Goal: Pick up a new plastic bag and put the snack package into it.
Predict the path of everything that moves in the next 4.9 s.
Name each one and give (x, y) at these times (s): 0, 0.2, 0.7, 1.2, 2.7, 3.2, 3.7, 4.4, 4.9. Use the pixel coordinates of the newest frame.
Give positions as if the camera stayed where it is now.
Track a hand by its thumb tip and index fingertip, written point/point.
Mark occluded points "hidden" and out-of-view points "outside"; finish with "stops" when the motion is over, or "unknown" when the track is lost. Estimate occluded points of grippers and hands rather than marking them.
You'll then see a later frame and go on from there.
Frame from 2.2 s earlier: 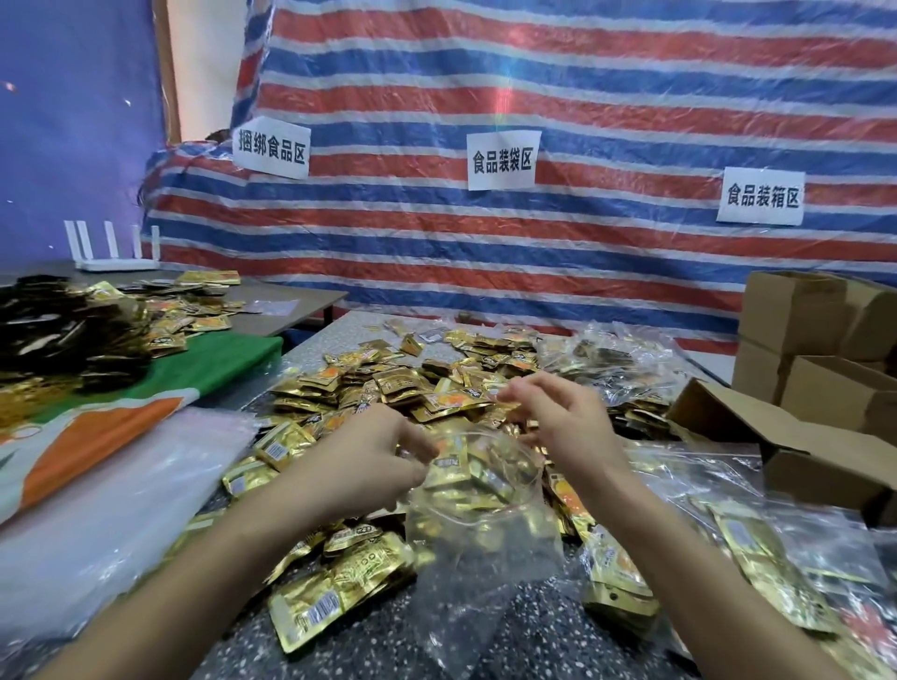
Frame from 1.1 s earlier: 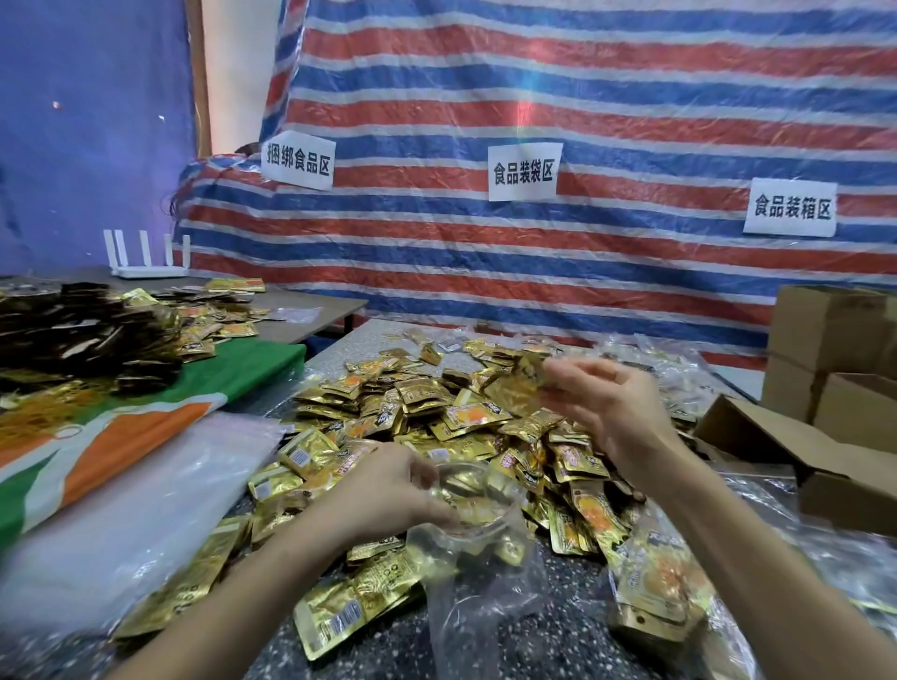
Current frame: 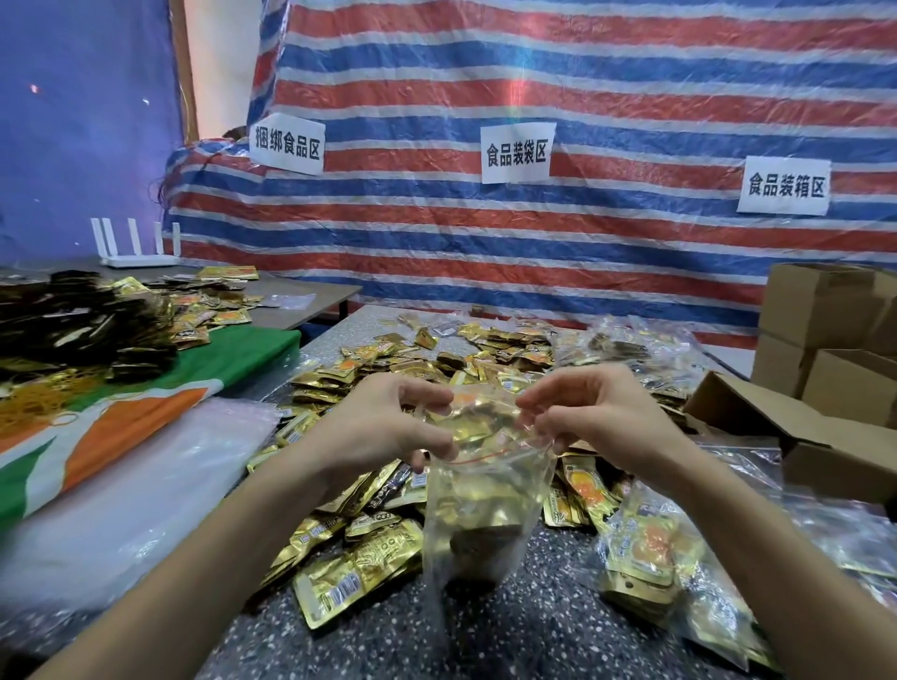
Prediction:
clear zip plastic bag: (481, 505) (473, 510) (447, 506) (465, 513) (479, 513) (488, 498) (477, 494) (497, 505) (503, 512)
gold snack package with orange print: (484, 544) (479, 545) (446, 544) (461, 547) (473, 538) (465, 534) (452, 530) (464, 572) (470, 575)
gold snack package with orange print: hidden hidden hidden (489, 422) (500, 427) (505, 510) (495, 520) (527, 547) (536, 550)
left hand: (446, 461)/(454, 404) (437, 461)/(451, 402) (423, 468)/(442, 406) (442, 460)/(461, 408) (472, 452)/(474, 395) (472, 441)/(480, 392) (465, 414)/(464, 411) (436, 420)/(429, 419) (459, 428)/(454, 424)
right hand: (537, 425)/(518, 407) (530, 382)/(513, 380) (468, 524)/(462, 511) (519, 397)/(511, 411) (493, 390)/(498, 397) (499, 414)/(495, 406) (539, 417)/(538, 395) (580, 422)/(575, 408) (480, 441)/(478, 390)

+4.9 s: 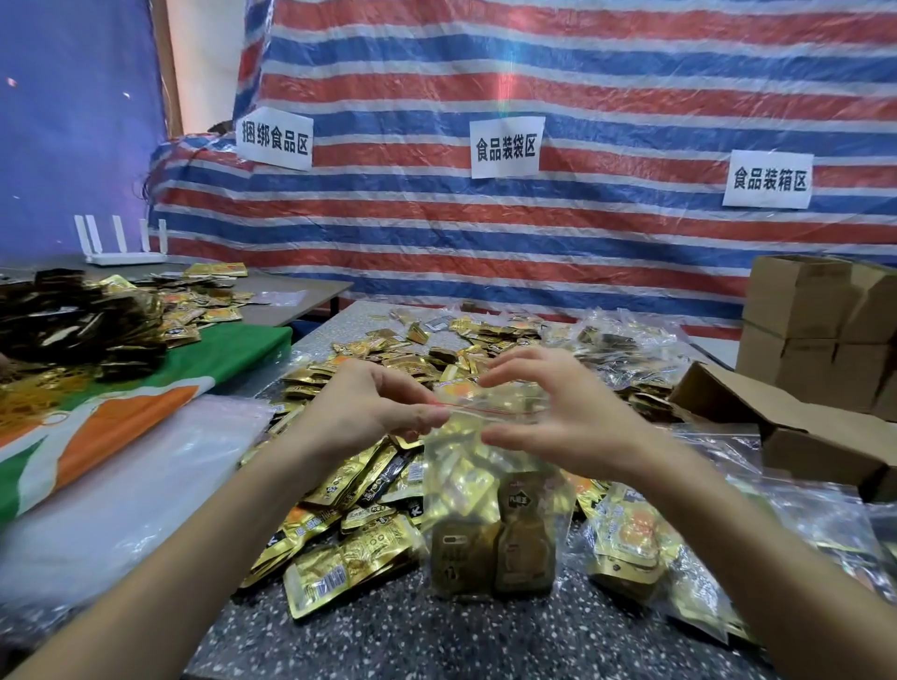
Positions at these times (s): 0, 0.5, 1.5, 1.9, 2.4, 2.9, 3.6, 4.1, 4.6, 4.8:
clear zip plastic bag: (493, 498) (483, 504) (473, 520) (478, 524) (485, 498) (487, 491) (490, 497) (509, 495) (614, 451) (686, 422)
gold snack package with orange print: (462, 558) (456, 561) (446, 586) (451, 592) (430, 571) (435, 559) (433, 561) (451, 559) (571, 526) (635, 491)
gold snack package with orange print: (526, 533) (514, 533) (501, 549) (507, 553) (511, 552) (508, 542) (514, 542) (540, 552) (660, 496) (701, 458)
left hand: (450, 418)/(445, 415) (452, 423)/(446, 420) (450, 405)/(447, 408) (462, 409)/(461, 421) (442, 395)/(447, 404) (419, 393)/(426, 402) (406, 395)/(414, 403) (431, 393)/(437, 406) (504, 355)/(510, 365) (567, 351)/(565, 351)
right hand: (470, 430)/(469, 382) (443, 421)/(455, 421) (444, 405)/(452, 409) (450, 414)/(464, 422) (496, 412)/(507, 418) (537, 419)/(542, 427) (573, 426)/(580, 435) (571, 462)/(581, 452) (662, 388)/(656, 402) (737, 372)/(731, 379)

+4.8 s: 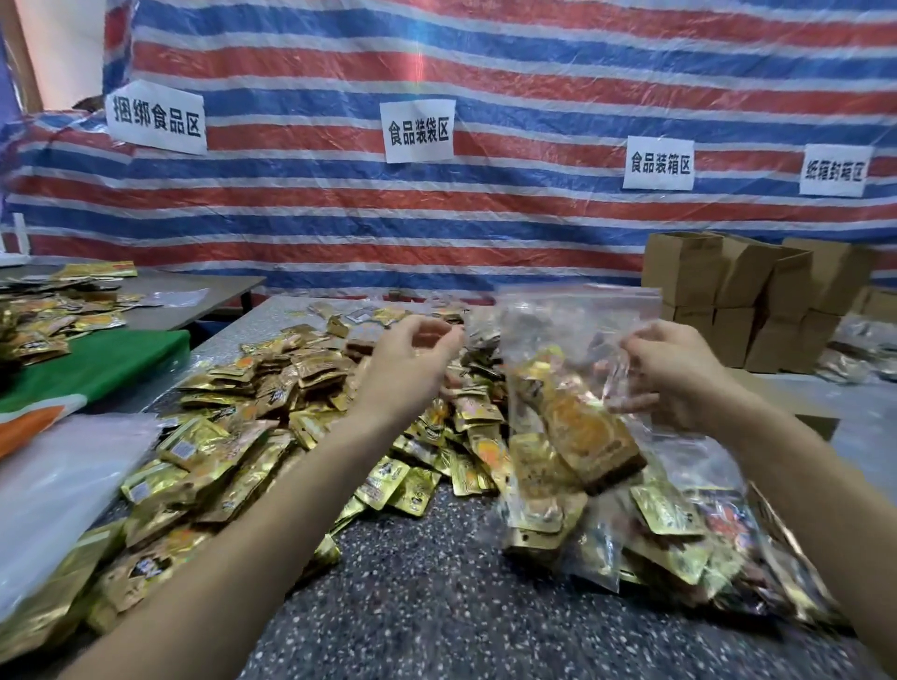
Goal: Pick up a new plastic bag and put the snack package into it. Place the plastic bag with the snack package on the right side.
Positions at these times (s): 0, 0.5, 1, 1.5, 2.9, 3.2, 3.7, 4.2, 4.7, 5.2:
clear zip plastic bag: (575, 393) (599, 433) (568, 431) stops
gold snack package with orange print: (586, 425) (585, 443) (551, 445) stops
clear zip plastic bag: hidden hidden hidden outside (270, 447) (369, 481) (443, 499) (456, 519) (480, 535) (443, 555)
long gold snack package bundle: (320, 554) (320, 554) (320, 554) (320, 554) (320, 554) (320, 554) (320, 554) (320, 554) (296, 556) (301, 489)
left hand: (460, 333)/(459, 333) (363, 455)/(369, 450) (247, 459)/(249, 450) (20, 533)/(11, 563) (201, 463)/(214, 464) (269, 510)/(328, 479) (385, 461)/(403, 474) (385, 458)/(394, 481) (293, 585)/(303, 514) (296, 459)/(290, 438)
right hand: (622, 341)/(617, 348) (632, 411)/(658, 405) (374, 433)/(373, 412) (339, 462)/(330, 452) (348, 397)/(327, 434) (409, 459)/(398, 464) (430, 464)/(456, 471) (440, 469)/(444, 461) (460, 450)/(438, 456) (433, 478)/(416, 483)

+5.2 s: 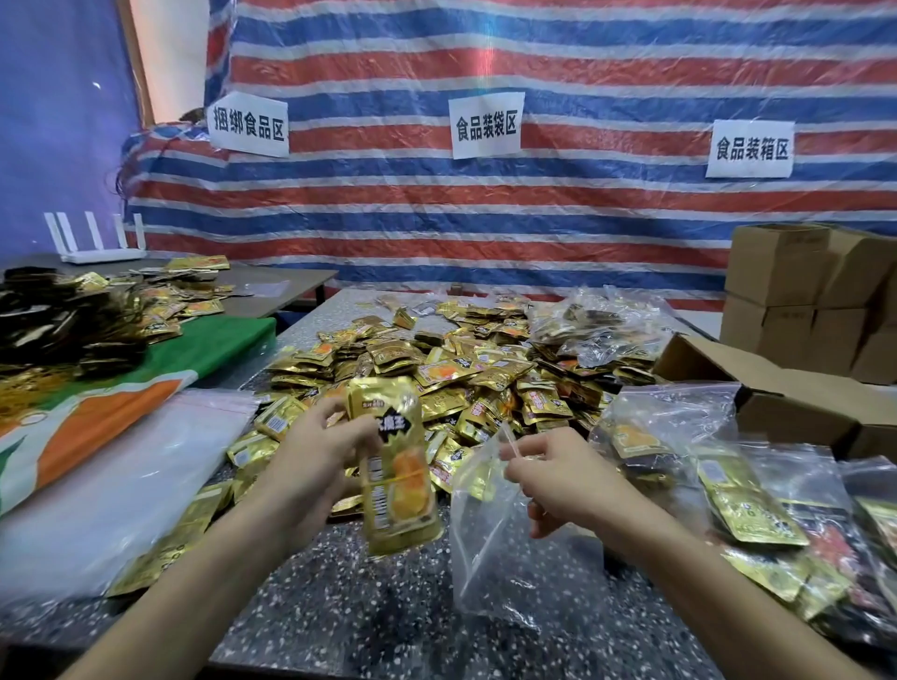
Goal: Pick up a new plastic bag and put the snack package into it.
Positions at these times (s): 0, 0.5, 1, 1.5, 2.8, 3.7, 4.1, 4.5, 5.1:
clear zip plastic bag: (519, 540) (507, 558) (502, 513) (490, 479) (464, 480) (496, 496) (485, 448) (488, 445) (496, 431)
long gold snack package bundle: (392, 463) (409, 409) (452, 474) (474, 517) (450, 507) (467, 525) (460, 471) (462, 428) (470, 421)
gold snack package bundle with barcode: hidden hidden hidden hidden (370, 365) (502, 514) (494, 478) (491, 474) (488, 459)
left hand: (386, 436)/(381, 417) (426, 410)/(412, 384) (474, 450)/(471, 403) (453, 402)/(453, 406) (346, 335)/(350, 334) (503, 404)/(438, 346) (470, 386)/(467, 362) (467, 379)/(476, 358) (456, 354)/(454, 361)
right hand: (509, 465)/(493, 468) (500, 459)/(496, 473) (487, 422)/(466, 423) (531, 373)/(509, 377) (516, 382)/(502, 382) (525, 370)/(518, 341) (511, 320)/(514, 333) (515, 388)/(501, 369) (530, 368)/(518, 365)

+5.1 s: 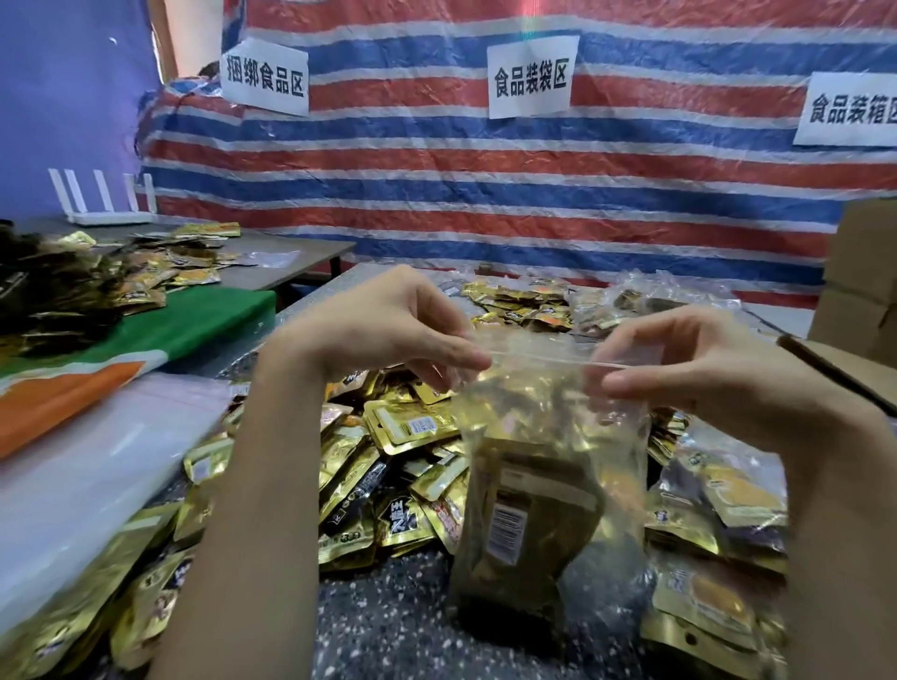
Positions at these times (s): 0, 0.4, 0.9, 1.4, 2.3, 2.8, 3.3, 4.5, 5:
clear zip plastic bag: (547, 491) (547, 424) (535, 438) (552, 423) (558, 411) (543, 369) (542, 371) (551, 422) (541, 445)
long gold snack package bundle: (512, 505) (505, 441) (507, 445) (518, 436) (517, 431) (490, 416) (499, 416) (494, 444) (501, 454)
gold snack package bundle with barcode: (533, 540) (535, 485) (534, 482) (544, 482) (545, 465) hidden hidden (518, 490) (520, 505)
left hand: (487, 359)/(482, 368) (465, 356)/(471, 354) (485, 355)/(485, 349) (495, 355)/(495, 352) (505, 353)/(506, 369) (475, 341)/(470, 362) (487, 360)/(482, 378) (465, 345)/(462, 372) (478, 367)/(476, 383)
right hand: (619, 397)/(587, 382) (600, 375)/(609, 364) (472, 341)/(465, 314) (495, 343)/(503, 350) (499, 348)/(504, 358) (541, 354)/(543, 357) (537, 363)/(538, 368) (669, 382)/(666, 374) (620, 393)/(618, 388)

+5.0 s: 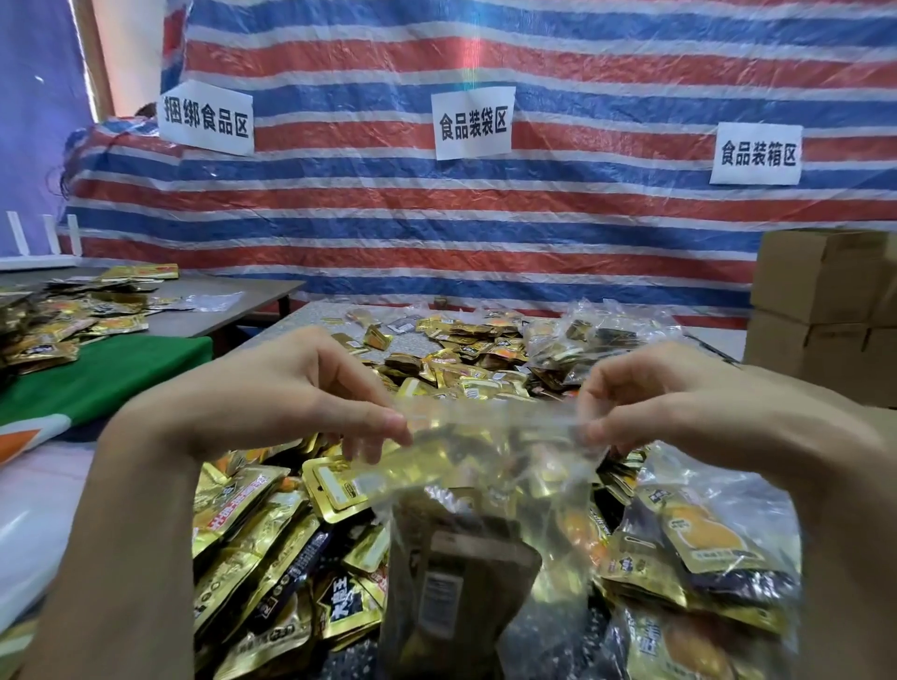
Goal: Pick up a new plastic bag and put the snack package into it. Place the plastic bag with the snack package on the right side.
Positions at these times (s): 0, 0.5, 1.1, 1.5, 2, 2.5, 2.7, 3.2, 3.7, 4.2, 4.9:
clear zip plastic bag: (484, 533) (496, 540) (598, 587) hidden outside outside stops
long gold snack package bundle: (442, 540) (450, 540) (500, 574) hidden hidden hidden hidden hidden hidden hidden hidden
gold snack package bundle with barcode: (469, 596) (480, 601) outside hidden outside outside outside stops
clear zip plastic bag: hidden hidden hidden hidden hidden hidden hidden hidden outside (48, 478) (443, 662)
left hand: (417, 426)/(418, 442) (441, 417)/(447, 411) (498, 421)/(482, 414) (694, 483)/(674, 483) (741, 449)/(718, 447) (465, 557)/(468, 569) (406, 537)/(412, 534) (34, 567)/outside outside (16, 470)/(97, 400) outside
right hand: (575, 439)/(573, 434) (442, 397)/(446, 409) (658, 498)/(643, 477) outside (871, 425)/(880, 426) (822, 436)/(869, 395) (602, 455)/(600, 421) (410, 534)/(399, 518) (404, 574)/(390, 575) (374, 535)/(379, 553) (454, 651)/outside

